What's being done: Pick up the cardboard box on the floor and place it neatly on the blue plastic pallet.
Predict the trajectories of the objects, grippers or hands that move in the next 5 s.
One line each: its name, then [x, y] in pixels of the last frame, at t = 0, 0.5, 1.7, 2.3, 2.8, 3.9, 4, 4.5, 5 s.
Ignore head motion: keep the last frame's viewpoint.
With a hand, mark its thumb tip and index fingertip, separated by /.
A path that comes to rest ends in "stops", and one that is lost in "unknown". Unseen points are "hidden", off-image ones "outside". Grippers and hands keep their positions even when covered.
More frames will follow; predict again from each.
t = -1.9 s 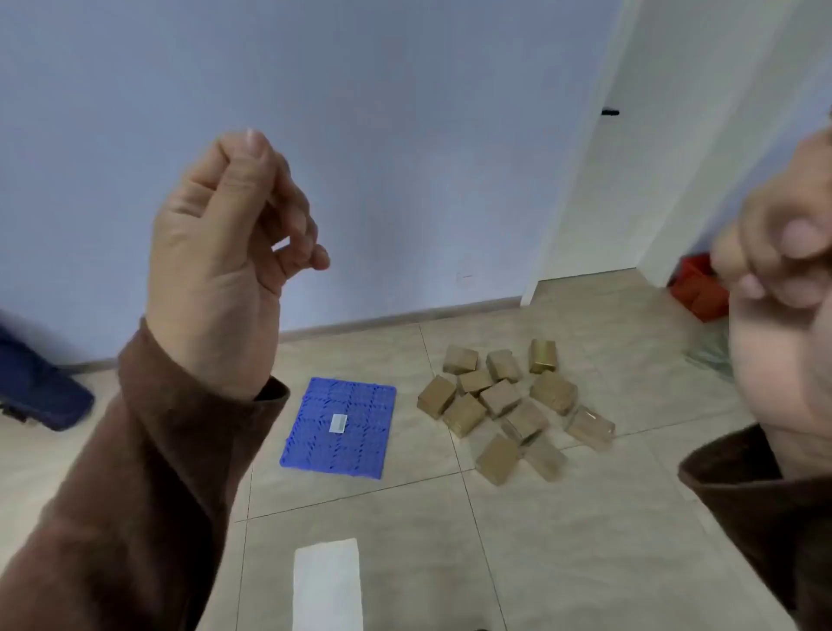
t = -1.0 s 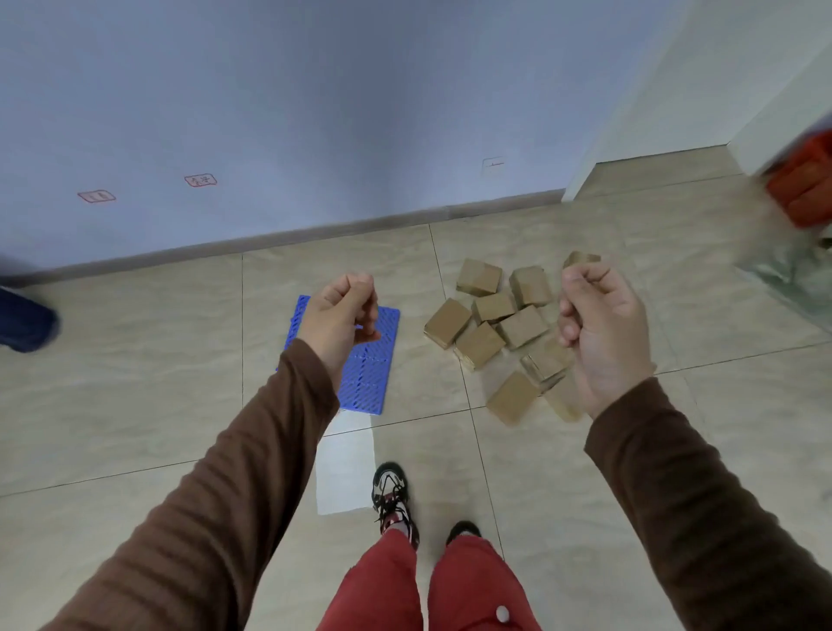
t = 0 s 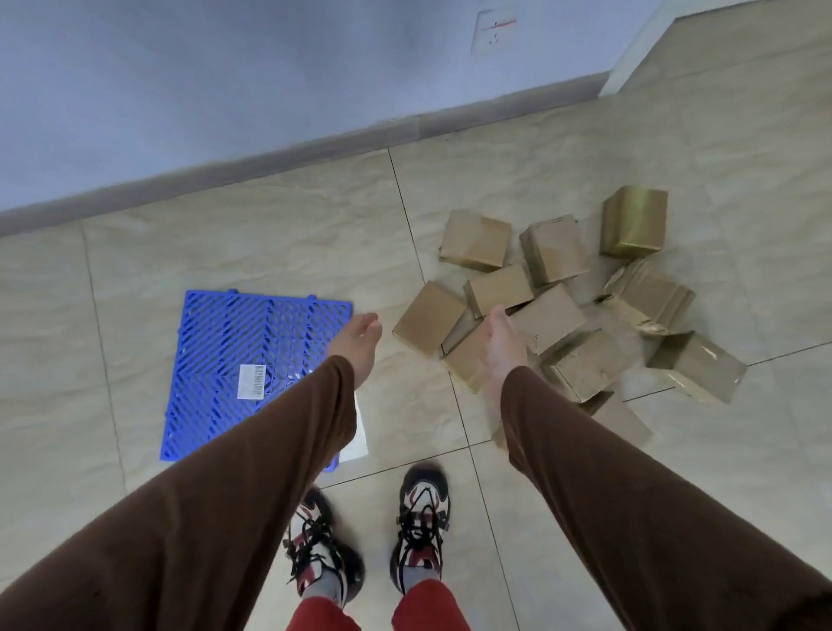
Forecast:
plain brown cardboard box: [430, 317] [434, 317] [216, 342] [205, 320] [195, 323] stops
plain brown cardboard box: [527, 425] [527, 425] [527, 425] [527, 425] [527, 425] [527, 425] [527, 425] [529, 428] [455, 409]
left hand: [381, 325]/[383, 323] [411, 302]/[403, 296] [175, 361]/[177, 341] [167, 342]/[159, 321] [217, 387]/[205, 352] [480, 426]/[468, 394] [498, 421]/[490, 387] [523, 421]/[510, 409] [430, 415]/[429, 394]
right hand: [498, 309]/[493, 313] [459, 307]/[447, 317] [222, 362]/[232, 346] [209, 351]/[228, 325] [297, 398]/[321, 390] [597, 500]/[620, 495] [591, 483]/[618, 479] [556, 442]/[558, 440] [476, 435]/[482, 411]

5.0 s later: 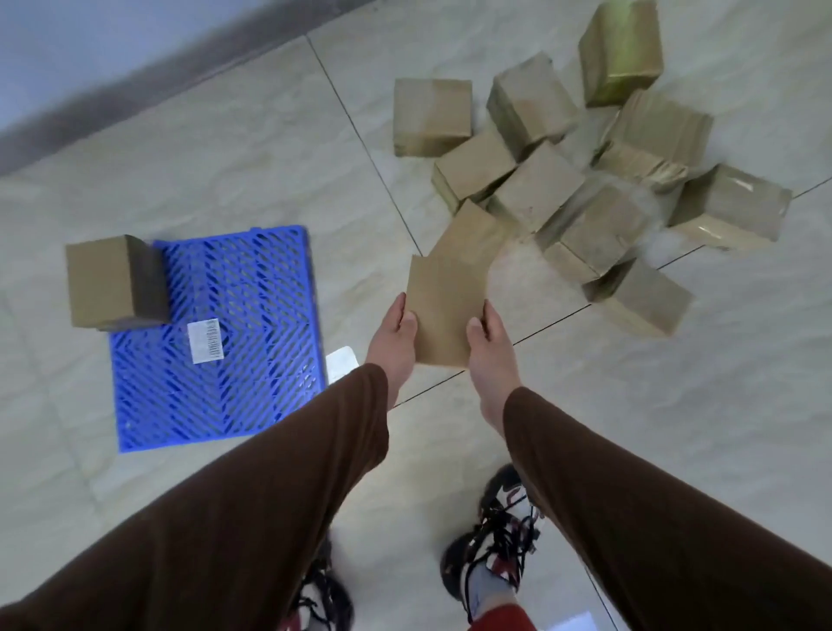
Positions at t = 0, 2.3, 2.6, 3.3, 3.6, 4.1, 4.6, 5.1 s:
plain brown cardboard box: [446, 310] [172, 277] stops
cardboard box with smooth clear tape: [732, 207] [732, 207] [732, 207] [732, 207] [732, 207] [732, 207] [728, 203] [614, 182]
left hand: [411, 313]/[406, 293] [233, 296]/[234, 309] [406, 315]/[390, 329] [681, 231]/[632, 249] [681, 206]/[636, 207] [728, 210]/[675, 226] [730, 207]/[725, 207] [600, 218]/[580, 206]
right hand: [474, 322]/[478, 296] [362, 322]/[388, 321] [583, 360]/[568, 357] [821, 238]/[779, 250] outside/[829, 223] [782, 156]/[785, 129] [769, 171]/[741, 176] [669, 170]/[638, 160]

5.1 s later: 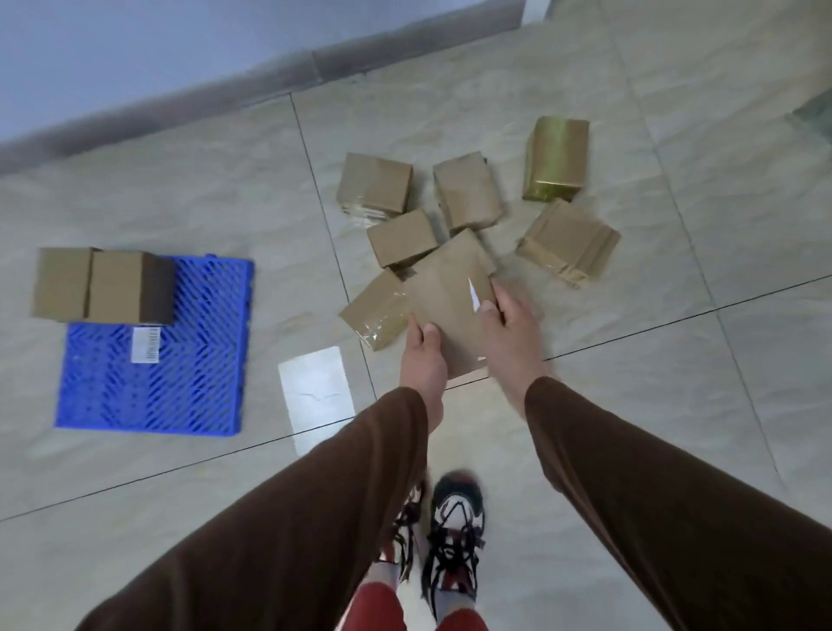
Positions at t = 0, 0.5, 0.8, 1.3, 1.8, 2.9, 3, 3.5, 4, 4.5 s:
cardboard box with smooth clear tape: [455, 299] [227, 345] [134, 359] [154, 310] [176, 294] stops
cardboard box with wrinkled yellowish tape: [377, 310] [377, 310] [377, 310] [377, 310] [377, 310] [377, 310] [377, 310] [361, 313] [181, 352] [36, 376]
left hand: [430, 330]/[430, 312] [202, 378]/[207, 356] [114, 398]/[120, 378] [129, 340]/[128, 329] [160, 318]/[173, 322] [306, 296]/[301, 267] [328, 295]/[325, 271] [324, 309]/[334, 295] [122, 377]/[133, 347] outside
right hand: [486, 303]/[483, 283] [258, 352]/[252, 329] [164, 369]/[143, 352] [167, 325]/[172, 311] [185, 306]/[195, 295] [389, 355]/[420, 356] [392, 341]/[417, 341] [360, 338]/[367, 326] [183, 390]/[199, 369] [38, 401]/[65, 380]

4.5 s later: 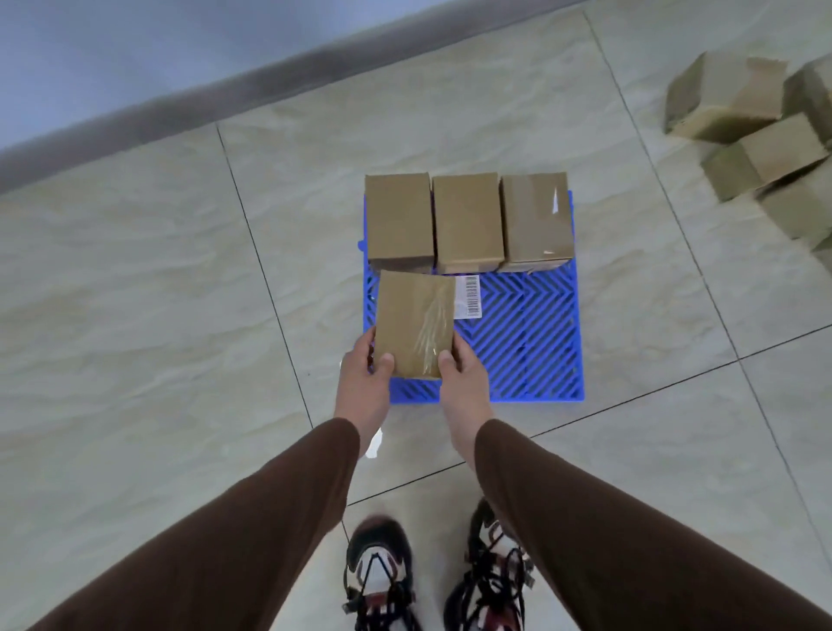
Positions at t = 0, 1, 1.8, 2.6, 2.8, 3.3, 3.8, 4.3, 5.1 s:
cardboard box with wrinkled yellowish tape: [415, 324] [393, 317] stops
worn taped cardboard box: outside outside outside outside outside outside outside [763, 298] [494, 347]
left hand: [388, 355]/[381, 324] [417, 354]/[396, 318] outside outside outside outside outside [781, 315]/[733, 306] [493, 373]/[462, 353]
right hand: [445, 351]/[451, 327] [532, 350]/[546, 330] outside outside outside outside outside outside/[819, 246] [515, 348]/[522, 317]

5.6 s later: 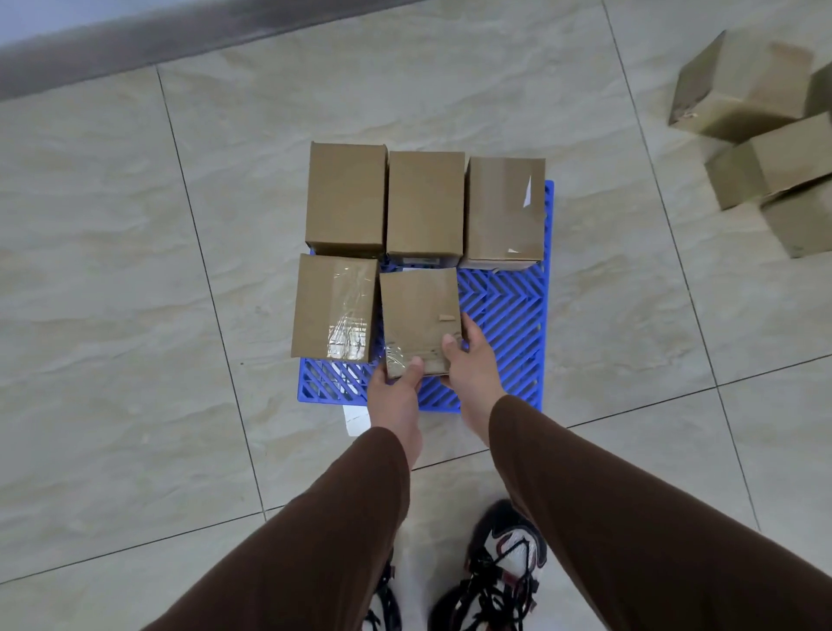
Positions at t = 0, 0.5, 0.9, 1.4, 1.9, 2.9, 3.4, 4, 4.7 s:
small tan cardboard box: outside outside outside outside outside outside outside [678, 331] [524, 330]
left hand: [421, 362]/[410, 356] [416, 353]/[411, 356] [453, 393]/[417, 388] [752, 402]/[694, 380] outside outside outside [693, 359]/[657, 333] [532, 367]/[496, 354]
right hand: [443, 340]/[458, 315] [444, 340]/[461, 315] [524, 380]/[549, 356] outside outside outside outside [738, 341]/[712, 316] [548, 350]/[547, 339]

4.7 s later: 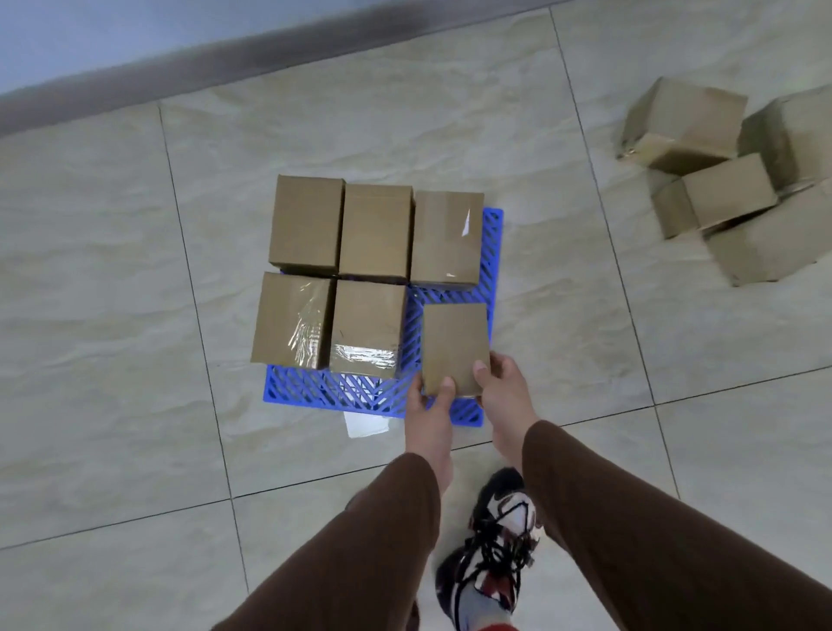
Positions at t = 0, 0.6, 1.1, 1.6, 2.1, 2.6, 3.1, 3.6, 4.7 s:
small tan cardboard box: [456, 347] [437, 333] stops
two-tone taped cardboard box: [684, 125] [684, 125] [684, 125] [684, 125] [684, 125] [684, 125] [680, 126] [695, 66] [564, 292]
left hand: [455, 380]/[431, 367] [429, 360]/[435, 365] [487, 366]/[472, 367] [735, 314]/[675, 298] outside/[790, 238] [708, 154]/[655, 169] [678, 112]/[650, 161] [697, 61]/[665, 77] [545, 309]/[534, 309]
right hand: [476, 366]/[479, 355] [454, 351]/[464, 337] [561, 362]/[569, 356] outside outside outside [717, 73]/[701, 79] [754, 46]/[718, 48] [621, 308]/[616, 296]

